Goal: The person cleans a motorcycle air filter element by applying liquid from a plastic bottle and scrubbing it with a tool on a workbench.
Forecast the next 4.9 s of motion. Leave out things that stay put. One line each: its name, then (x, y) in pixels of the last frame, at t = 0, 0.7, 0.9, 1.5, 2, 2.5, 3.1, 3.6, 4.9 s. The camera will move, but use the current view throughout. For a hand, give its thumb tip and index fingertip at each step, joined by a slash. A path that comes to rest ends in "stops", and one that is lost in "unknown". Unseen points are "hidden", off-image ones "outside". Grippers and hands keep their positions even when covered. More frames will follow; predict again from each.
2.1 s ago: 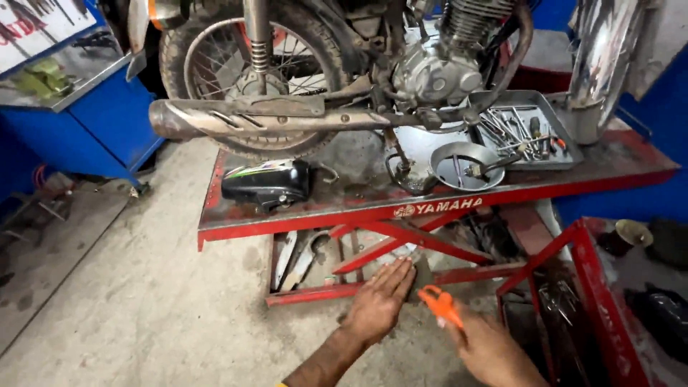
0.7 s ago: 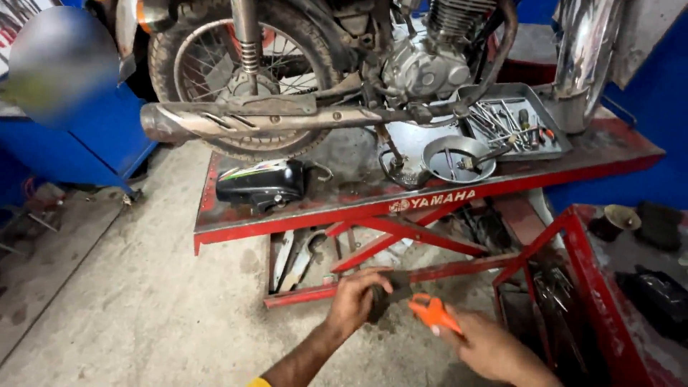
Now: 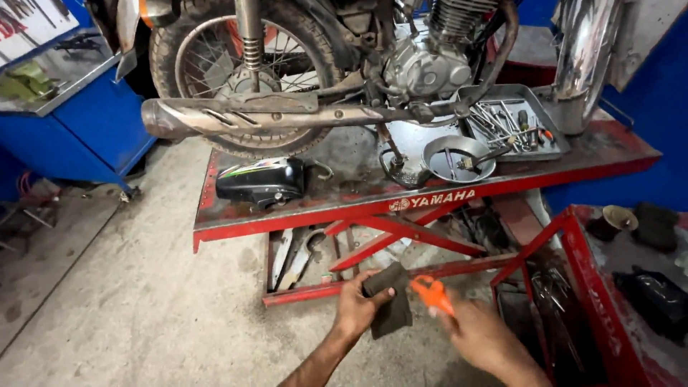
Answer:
orange air blow gun: (434, 296) (431, 294) (431, 308) (423, 304) (438, 298) (422, 330) (478, 290) (470, 339) (642, 357)
dark foam filter pad: (389, 300) (388, 289) (379, 271) (407, 284) (396, 301) (410, 293) (407, 313) (445, 303) (587, 319)
left hand: (395, 294)/(387, 277) (385, 269)/(380, 264) (367, 249)/(368, 245) (387, 251)/(419, 289) (388, 273)/(415, 285) (390, 276)/(419, 296) (397, 285)/(427, 307) (422, 282)/(449, 302) (579, 279)/(603, 299)
right hand: (430, 318)/(425, 292) (426, 314)/(427, 301) (434, 321)/(431, 301) (421, 318)/(415, 316) (442, 318)/(431, 288) (426, 342)/(416, 326) (475, 307)/(482, 288) (473, 346)/(454, 313) (648, 372)/(646, 357)

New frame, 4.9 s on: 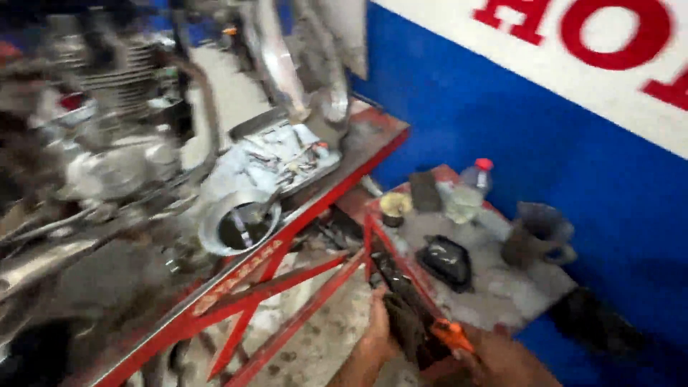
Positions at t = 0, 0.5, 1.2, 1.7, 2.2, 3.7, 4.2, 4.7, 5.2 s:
orange air blow gun: (454, 336) (515, 328) (514, 289) (494, 329) (456, 217) (417, 328) (428, 326) (430, 329) (425, 347)
dark foam filter pad: (406, 326) (482, 285) (502, 281) stops
dark foam filter pad: (425, 191) (425, 191) (427, 182) (431, 202) (422, 198) (387, 272) (381, 264) (404, 313) (397, 322)
left hand: (391, 284)/(414, 291) (465, 274)/(456, 282) (433, 196)/(436, 193) (420, 181)/(421, 181) (411, 174)/(409, 173) (375, 265)/(380, 249) (362, 263)/(379, 254) (386, 271)/(430, 311) (394, 291)/(424, 322)
right hand: (460, 352)/(458, 332) (508, 332)/(511, 334) (494, 293)/(524, 287) (491, 313)/(472, 313) (453, 224)/(456, 220) (416, 345)/(427, 341) (427, 352)/(436, 346) (425, 354)/(435, 354) (429, 363)/(421, 329)

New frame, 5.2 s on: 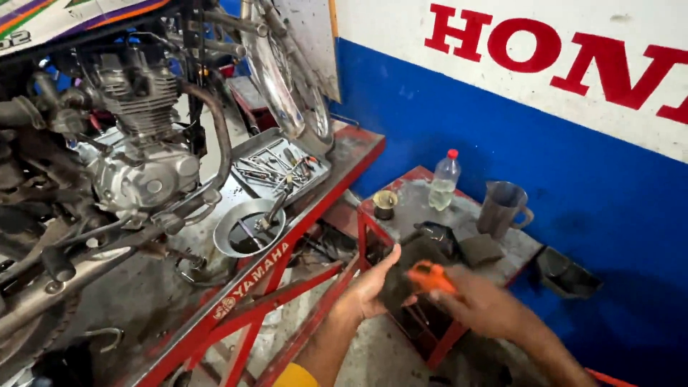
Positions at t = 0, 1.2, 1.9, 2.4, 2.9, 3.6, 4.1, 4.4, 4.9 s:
orange air blow gun: (432, 278) (448, 270) (454, 265) (478, 246) (511, 261) (478, 224) (475, 221) (478, 234) (457, 256)
dark foam filter pad: (406, 274) (423, 255) (416, 250) (437, 255) (441, 253) (413, 198) (418, 193) stops
black plastic filter cover: (435, 239) (435, 239) (435, 239) (435, 239) (435, 239) (435, 239) (443, 248) (440, 245) (419, 259)
left hand: (401, 247)/(427, 268) (417, 241)/(407, 244) (421, 231)/(424, 235) (438, 228)/(439, 229) (437, 239)/(449, 244) (410, 196)/(401, 189) (433, 273)/(449, 235) (435, 265)/(435, 236) (400, 260)/(407, 260)
right hand: (437, 284)/(426, 270) (449, 283)/(461, 291) (462, 275)/(462, 264) (480, 268)/(484, 259) (511, 273)/(519, 267) (478, 227)/(487, 228) (472, 223)/(484, 226) (474, 235)/(482, 237) (453, 260)/(447, 250)

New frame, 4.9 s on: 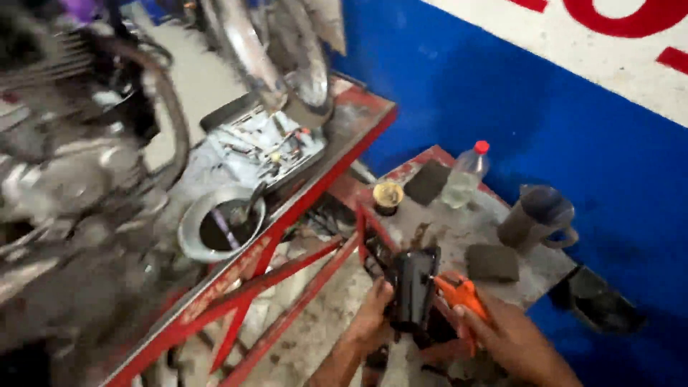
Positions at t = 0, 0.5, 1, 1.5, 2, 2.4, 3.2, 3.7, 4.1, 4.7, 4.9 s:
orange air blow gun: (462, 296) (448, 313) (422, 333) outside (439, 383) (460, 349) (494, 370) outside outside (507, 357) (508, 336)
black plastic filter cover: (414, 288) (378, 354) (359, 354) (363, 349) (386, 380) outside (440, 377) outside (451, 373) (458, 324) (423, 299)
left hand: (391, 283)/(400, 277) (355, 336)/(366, 341) (338, 339)/(347, 328) (329, 335)/(338, 318) outside outside outside outside (425, 378)/(435, 386) (440, 323)/(427, 308) (409, 299)/(400, 293)
right hand: (456, 306)/(450, 281) (445, 334)/(457, 310) (417, 369)/(427, 346) outside outside/(427, 370) (461, 374)/(475, 356) outside outside outside (509, 370)/(495, 339) (509, 357)/(517, 337)

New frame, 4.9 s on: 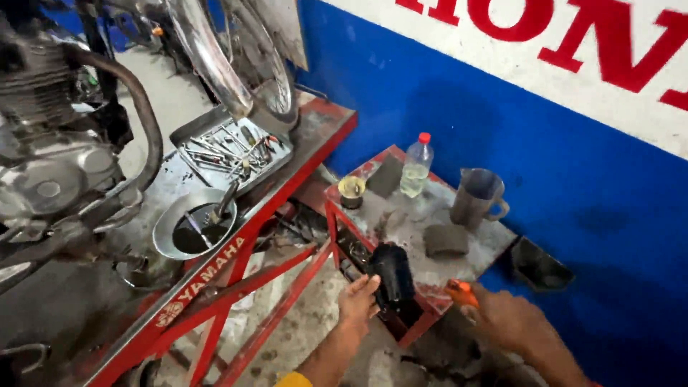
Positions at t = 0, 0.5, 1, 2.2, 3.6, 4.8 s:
orange air blow gun: (463, 293) (468, 238) (480, 259) (390, 251) (333, 362) (406, 320)
black plastic filter cover: (391, 275) (371, 160) (390, 164) (388, 170) stops
cylindrical metal filter core: (351, 192) (351, 192) (351, 192) (355, 246) (290, 354) (342, 288)
left hand: (379, 277)/(372, 275) (358, 164)/(352, 166) (379, 158)/(378, 162) (364, 254)/(358, 231) (285, 331)/(307, 335) (344, 274)/(341, 281)
right hand: (464, 310)/(471, 294) (467, 248)/(479, 254) (465, 266)/(483, 262) (388, 258)/(390, 246) (331, 379)/(348, 352) (407, 337)/(422, 330)

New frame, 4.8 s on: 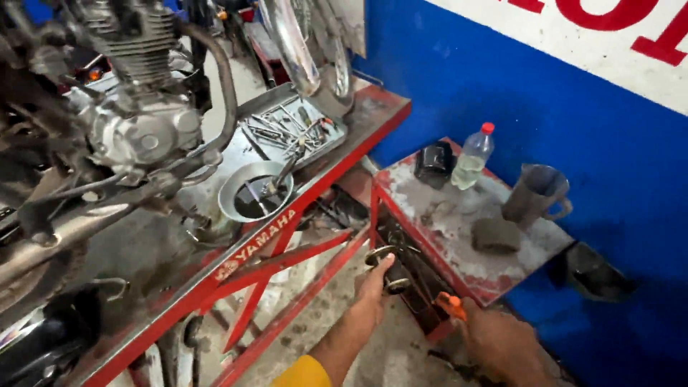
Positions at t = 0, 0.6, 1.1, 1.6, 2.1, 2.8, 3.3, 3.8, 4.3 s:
orange air blow gun: (453, 306) (485, 237) (493, 225) (516, 262) (517, 248) (523, 252) (509, 239) (477, 253) (393, 234)
dark foam filter pad: (496, 235) (496, 235) (496, 235) (499, 236) (442, 131) (443, 155) stops
cylindrical metal filter core: (388, 270) (401, 182) (401, 171) stops
left hand: (391, 256)/(386, 263) (409, 194)/(391, 169) (407, 191)/(393, 181) (488, 253)/(489, 233) (449, 143)/(432, 136) (453, 168)/(438, 156) (442, 177)/(435, 168) (443, 262)/(440, 236) (400, 251)/(398, 234)
right hand: (453, 322)/(467, 318) (488, 250)/(497, 245) (486, 227)/(502, 235) (507, 261)/(519, 266) (510, 253)/(526, 260) (515, 257)/(529, 268) (504, 247)/(519, 253) (482, 266)/(485, 264) (409, 244)/(409, 234)

